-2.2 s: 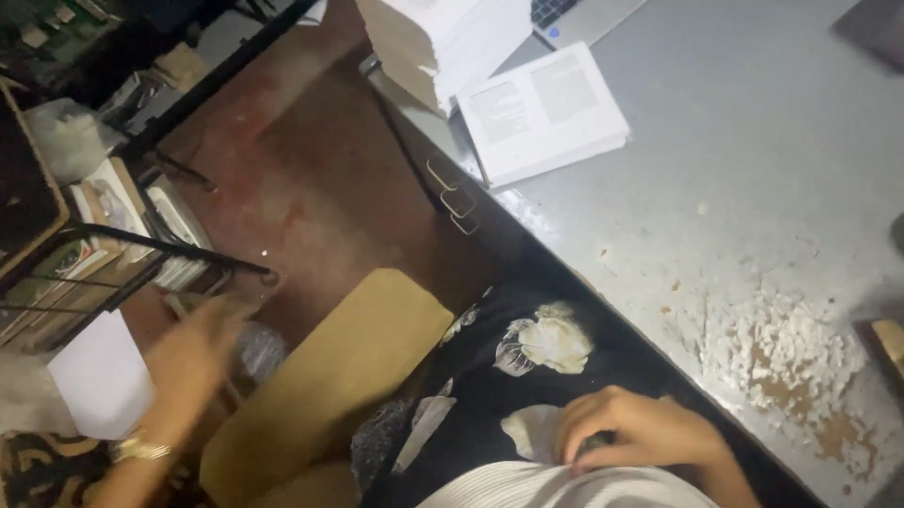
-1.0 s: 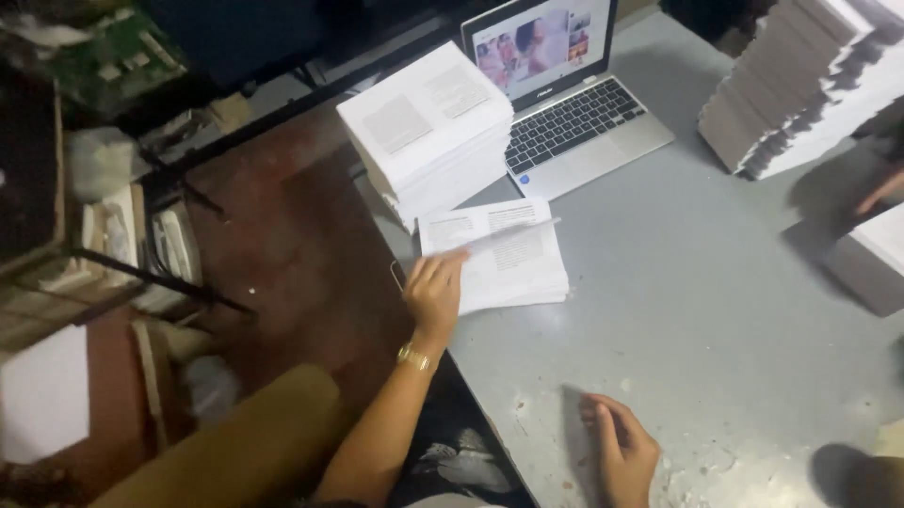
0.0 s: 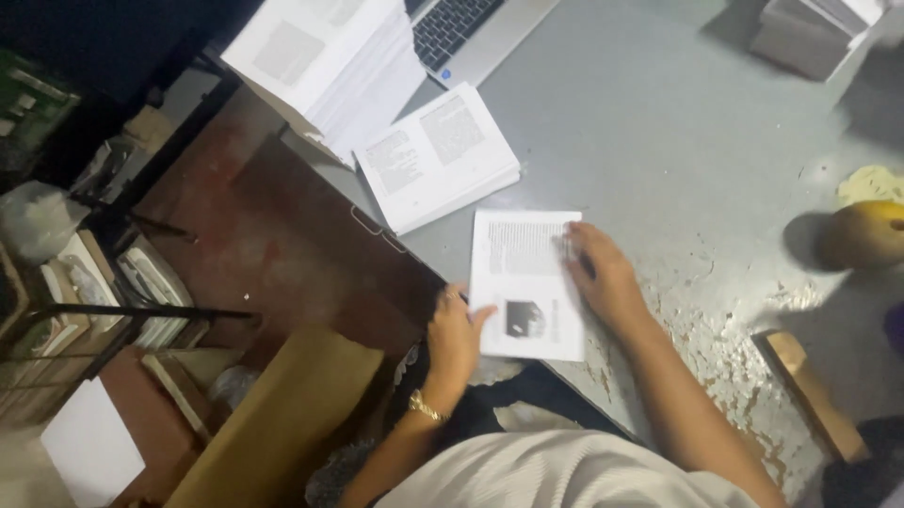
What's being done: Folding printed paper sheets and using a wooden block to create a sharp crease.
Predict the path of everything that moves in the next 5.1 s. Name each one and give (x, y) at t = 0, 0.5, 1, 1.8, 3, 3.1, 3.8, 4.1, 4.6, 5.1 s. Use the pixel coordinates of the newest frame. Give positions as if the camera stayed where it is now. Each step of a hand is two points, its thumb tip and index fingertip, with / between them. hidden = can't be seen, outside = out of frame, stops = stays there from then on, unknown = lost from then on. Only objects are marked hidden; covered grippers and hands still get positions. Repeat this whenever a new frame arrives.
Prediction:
folded printed sheet with picture: (528, 284) (524, 301) (511, 301) (567, 290) (495, 313) (488, 313) (507, 309) (526, 304) (532, 306) (536, 306)
left hand: (496, 310)/(465, 291) (511, 278)/(478, 230) (468, 250)/(449, 223) (584, 311)/(584, 273) (484, 312)/(472, 304) (476, 312)/(465, 305) (481, 316)/(469, 309) (487, 308)/(476, 301) stops
right hand: (572, 260)/(571, 236) (555, 382)/(562, 330) (561, 363)/(557, 338) (590, 335)/(610, 330) (561, 351)/(536, 318) (558, 363)/(531, 323) (537, 320)/(552, 302) (557, 310)/(567, 301) (569, 311)/(570, 306) (570, 315)/(571, 311)

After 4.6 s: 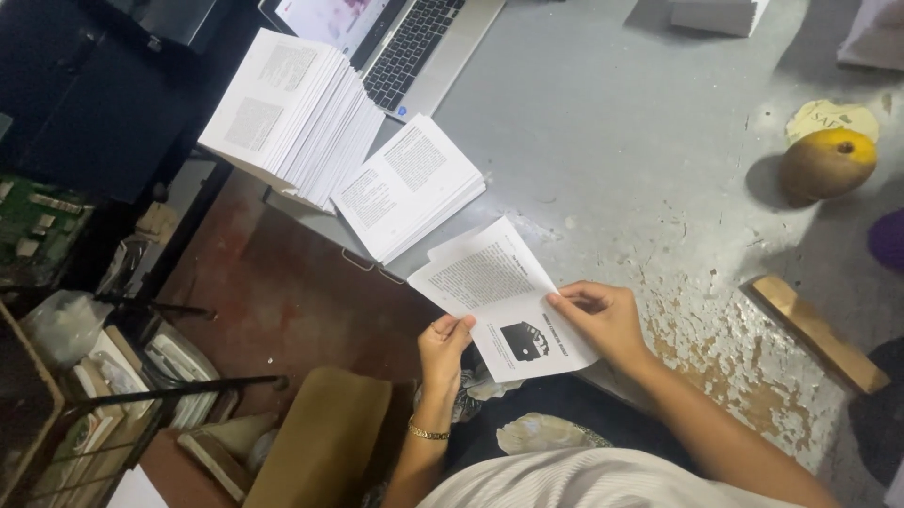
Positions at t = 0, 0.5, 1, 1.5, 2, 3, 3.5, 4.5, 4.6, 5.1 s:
folded printed sheet with picture: (506, 301) (508, 301) (514, 300) (512, 301) (518, 284) (539, 255) (542, 253) (523, 264) stops
wooden block: (819, 333) (819, 333) (819, 333) (819, 333) (819, 333) (819, 333) (819, 333) (819, 333) (818, 336) (630, 255)
left hand: (477, 315)/(470, 311) (478, 316)/(474, 310) (477, 315)/(475, 309) (474, 316)/(470, 307) (481, 297)/(471, 291) (503, 256)/(490, 243) (505, 259)/(496, 244) (570, 295)/(579, 273) (570, 296)/(579, 275) (569, 296)/(559, 258)
right hand: (547, 300)/(548, 296) (548, 303)/(549, 299) (553, 304)/(549, 298) (557, 302)/(554, 299) (575, 287)/(571, 279) (596, 251)/(601, 248) (598, 249)/(602, 248) (710, 264)/(724, 250) (734, 296)/(757, 274) (582, 257)/(577, 246)

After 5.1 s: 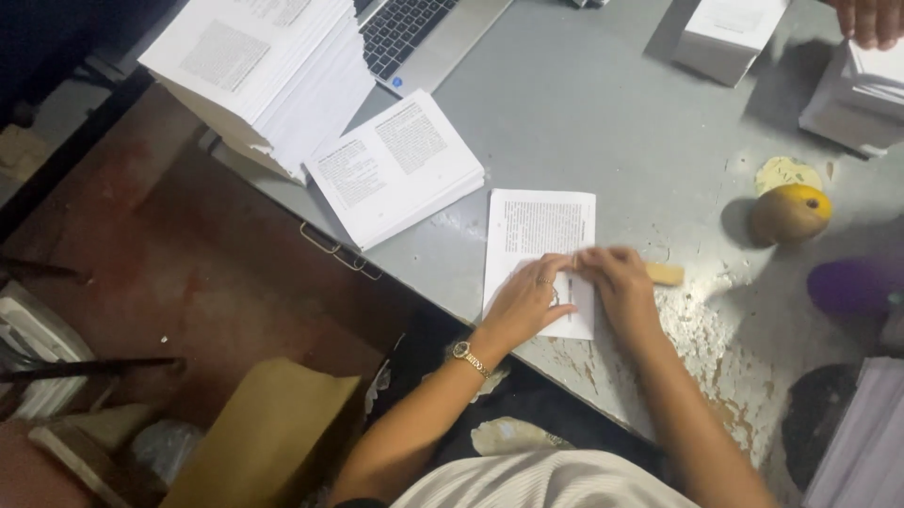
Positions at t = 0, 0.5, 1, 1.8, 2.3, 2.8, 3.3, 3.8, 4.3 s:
folded printed sheet with picture: (540, 262) (541, 259) (543, 258) (617, 230) (612, 221) (611, 225) (617, 220) stops
folded printed sheet with picture: (394, 167) (394, 167) (394, 167) (394, 167) (426, 194) (475, 284) (487, 282) (491, 291) (543, 281)
wooden block: (633, 270) (636, 276) (724, 353) stops
left hand: (571, 303)/(568, 264) (571, 303)/(564, 257) (563, 287)/(563, 270) (393, 158)/(342, 129) (412, 213)/(405, 228) (492, 331)/(496, 316) (436, 329)/(420, 314) (478, 327)/(489, 314) (554, 313)/(555, 298)
right hand: (586, 265)/(583, 253) (593, 277)/(591, 264) (638, 353)/(630, 331) (606, 287)/(616, 262) (605, 272)/(615, 249) (603, 287)/(609, 268) (486, 366)/(492, 331) (510, 368)/(523, 331) (591, 345)/(608, 322)

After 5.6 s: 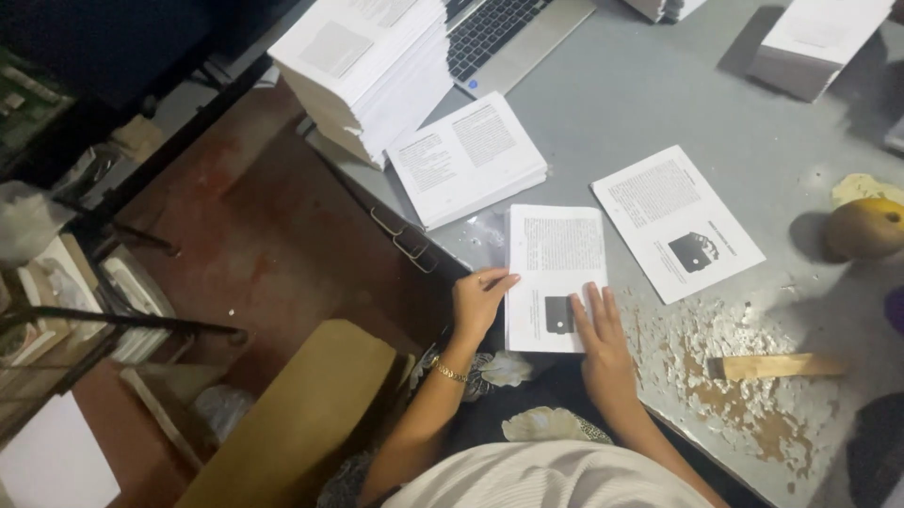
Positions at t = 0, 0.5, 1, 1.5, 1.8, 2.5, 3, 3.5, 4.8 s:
folded printed sheet with picture: (557, 278) (550, 299) (550, 306) (543, 321) (545, 327) (537, 327) (509, 299) (528, 324) (540, 317)
left hand: (518, 277)/(511, 270) (511, 304)/(498, 296) (502, 312)/(491, 305) (490, 319)/(484, 314) (494, 322)/(486, 320) (490, 324)/(484, 323) (462, 315)/(455, 305) (474, 328)/(465, 311) (479, 321)/(471, 314)
right hand: (599, 338)/(572, 298) (592, 315)/(609, 288) (604, 327)/(619, 313) (613, 357)/(623, 342) (622, 365)/(626, 354) (624, 367)/(628, 354) (646, 352)/(664, 313) (613, 354)/(617, 339) (629, 343)/(623, 334)

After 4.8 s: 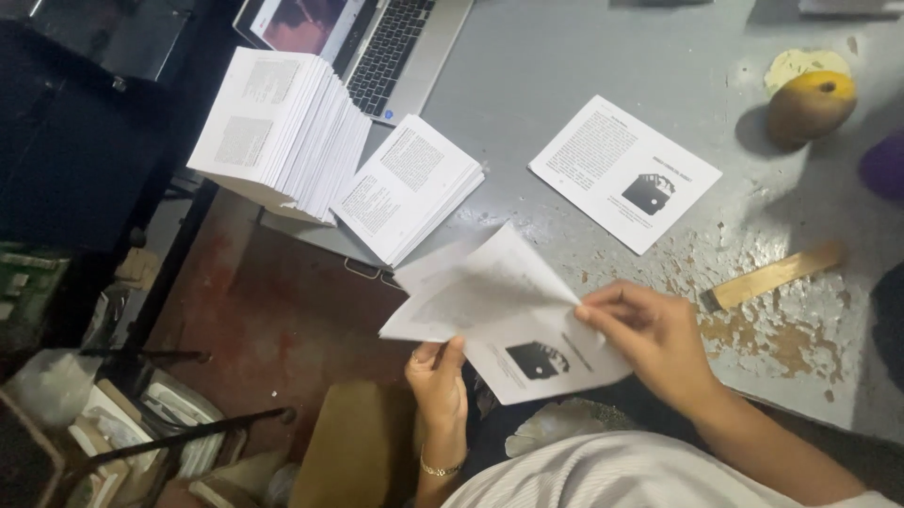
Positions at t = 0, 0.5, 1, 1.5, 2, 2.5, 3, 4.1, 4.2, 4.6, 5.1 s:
folded printed sheet with picture: (508, 316) (520, 235) (519, 239) (520, 237) (515, 246) (520, 246) (518, 256) (499, 271) stops
wooden block: (777, 275) (777, 275) (777, 275) (777, 275) (777, 275) (777, 275) (767, 286) (582, 179) (591, 194) (622, 293) (751, 258)
left hand: (459, 338)/(450, 334) (477, 257)/(464, 251) (482, 258)/(470, 253) (480, 254)/(463, 241) (512, 256)/(522, 239) (567, 268)/(563, 251) (572, 283)/(567, 256) (553, 293)/(529, 264) (546, 288)/(528, 262) (529, 286)/(530, 265) (510, 301)/(491, 253)
right hand: (583, 319)/(576, 312) (576, 223)/(575, 221) (569, 226)/(570, 224) (568, 230)/(572, 224) (566, 231)/(571, 226) (572, 236)/(576, 233) (707, 326)/(701, 270) (541, 181)/(536, 171) (545, 196)/(538, 185) (577, 316)/(567, 308) (701, 291)/(683, 269)

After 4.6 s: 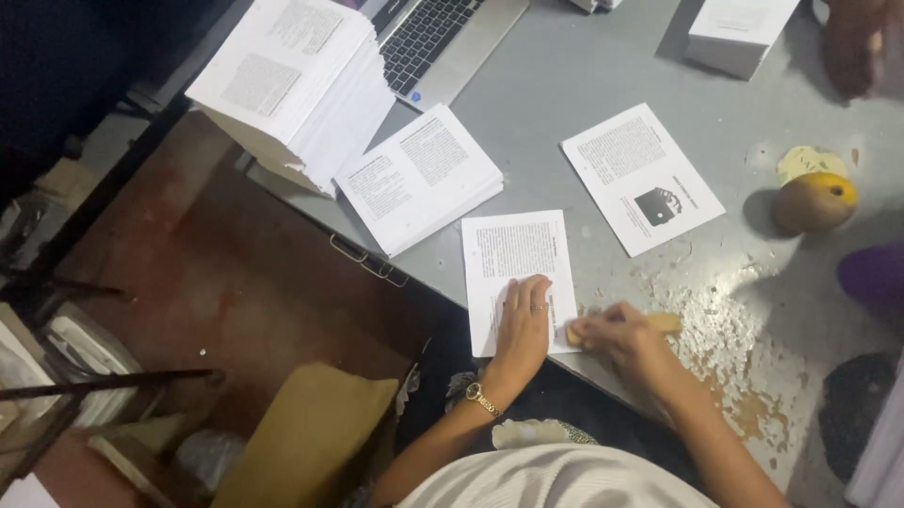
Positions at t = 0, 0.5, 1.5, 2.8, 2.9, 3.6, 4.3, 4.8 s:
folded printed sheet with picture: (520, 282) (536, 293) (676, 186) (644, 176) stops
folded printed text sheet: (418, 176) (418, 176) (418, 176) (447, 197) (488, 231) (534, 295) (542, 297) (575, 276)
wooden block: (624, 327) (750, 323) (737, 306) stops
left hand: (542, 303)/(549, 282) (531, 316)/(525, 264) (675, 247)/(644, 200) (401, 183)/(409, 181) (432, 199)/(443, 195) (496, 266)/(474, 233) (496, 241)/(504, 231) (592, 308)/(578, 265)
right hand: (582, 341)/(573, 332) (703, 343)/(691, 318) (709, 248)/(714, 216) (676, 257)/(676, 246) (633, 281)/(650, 257) (575, 362)/(583, 318) (586, 365)/(590, 313) (598, 329)/(609, 315)

